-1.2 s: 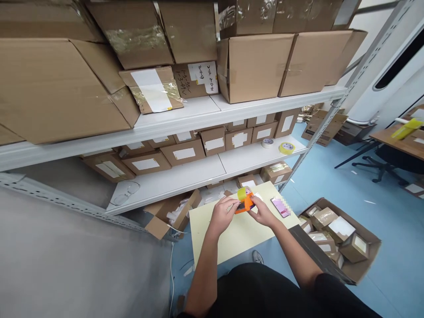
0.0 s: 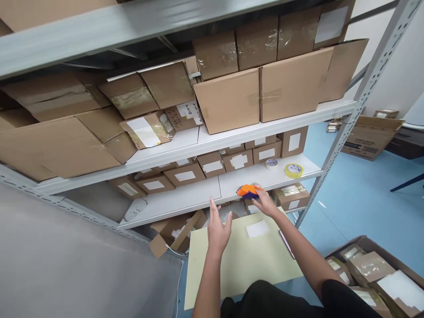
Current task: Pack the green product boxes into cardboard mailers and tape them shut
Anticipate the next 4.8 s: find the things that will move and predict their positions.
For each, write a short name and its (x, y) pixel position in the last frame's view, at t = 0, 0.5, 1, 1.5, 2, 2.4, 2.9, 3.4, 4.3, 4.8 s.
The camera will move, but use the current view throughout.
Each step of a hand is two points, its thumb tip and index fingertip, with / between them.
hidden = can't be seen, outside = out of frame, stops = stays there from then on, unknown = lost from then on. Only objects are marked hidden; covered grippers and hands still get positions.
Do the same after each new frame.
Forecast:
orange and blue tape dispenser: (248, 191) (246, 181) (252, 180) stops
green product box with pink picture: hidden hidden hidden outside outside outside outside outside (186, 304) (233, 255)
left hand: (230, 213)/(211, 198) (224, 219)/(219, 207) (217, 239)/(215, 229) (194, 277)/(190, 263) outside outside outside unknown
right hand: (253, 199)/(251, 190) (251, 184)/(248, 178) (236, 213)/(234, 202) (207, 255)/(203, 244) outside outside outside outside (196, 316)/(189, 296) (239, 264)/(235, 253)

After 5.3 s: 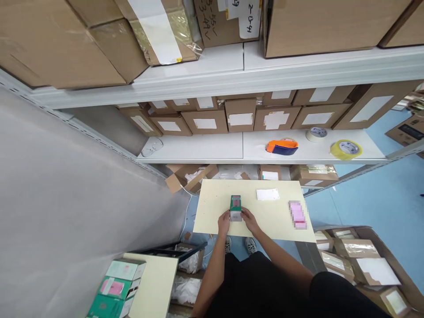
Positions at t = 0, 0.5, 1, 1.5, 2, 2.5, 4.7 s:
green product box with pink picture: (236, 208) (233, 197) (231, 197) (235, 195) (236, 201) (232, 195) hidden
left hand: (230, 213)/(232, 209) (232, 199)/(230, 192) (230, 191)/(232, 190) (233, 198)/(237, 189) (233, 203)/(238, 194) (231, 188)/(231, 181) unknown

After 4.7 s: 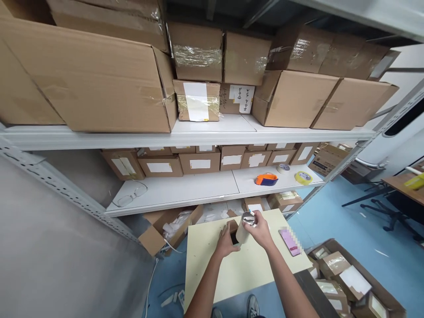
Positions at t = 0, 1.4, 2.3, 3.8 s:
green product box with pink picture: hidden (261, 240) (252, 242) (238, 235)
cream tumbler with silver top: (245, 227) (265, 225) (251, 227) hidden
right hand: (245, 222)/(249, 218) (268, 241)/(267, 210) (255, 242)/(250, 217) (242, 237)/(240, 235)

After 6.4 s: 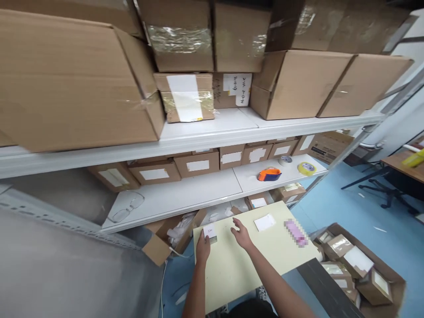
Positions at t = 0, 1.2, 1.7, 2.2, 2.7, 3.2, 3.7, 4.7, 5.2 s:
orange and blue tape dispenser: (269, 175) (261, 176) (262, 207) (267, 240) (283, 249) (286, 247) (296, 257) stops
left hand: (208, 233)/(204, 227) (259, 221)/(254, 211) (253, 247)/(247, 234) (252, 269)/(244, 255) (275, 278)/(266, 264) (284, 293)/(274, 276) outside unknown
right hand: (232, 229)/(232, 219) (267, 181)/(266, 176) (269, 216)/(267, 205) (278, 247)/(273, 242) (294, 258)/(290, 253) (291, 250)/(284, 240) outside unknown

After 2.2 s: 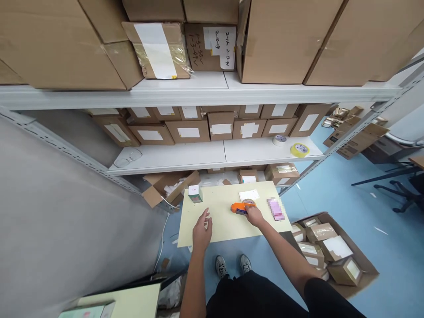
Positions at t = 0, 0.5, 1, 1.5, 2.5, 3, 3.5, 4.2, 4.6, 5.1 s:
orange and blue tape dispenser: (242, 208) (258, 221) (256, 217) (261, 220) stops
left hand: (210, 219)/(209, 210) (230, 231)/(228, 221) (231, 240)/(228, 229) outside unknown
right hand: (247, 214)/(245, 209) (263, 227)/(261, 223) (256, 217)/(255, 210) (198, 290)/(193, 268) unknown

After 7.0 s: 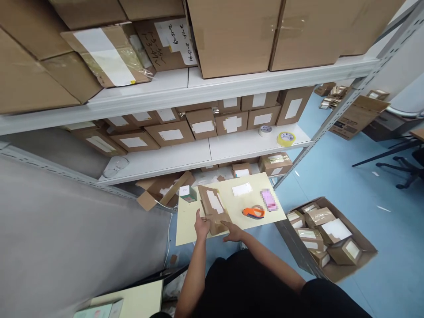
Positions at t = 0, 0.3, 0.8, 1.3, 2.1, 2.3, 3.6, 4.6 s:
orange and blue tape dispenser: (254, 212) (254, 212) (254, 212) (254, 212) (254, 212) (254, 212) (254, 212) (243, 206)
cardboard mailer with white label: (214, 209) (215, 202) (217, 208) (214, 206) (215, 206) (214, 206) (218, 210) (224, 213)
left hand: (212, 219)/(199, 209) (216, 205)/(200, 201) (202, 189)/(196, 185) (201, 204)/(198, 196) unknown
right hand: (223, 243)/(219, 222) (225, 220)/(222, 213) (234, 214)/(231, 211) (225, 211)/(228, 198) (225, 207)/(233, 203) (224, 206)/(231, 202) (245, 212)/(248, 203) (242, 209)/(245, 201)

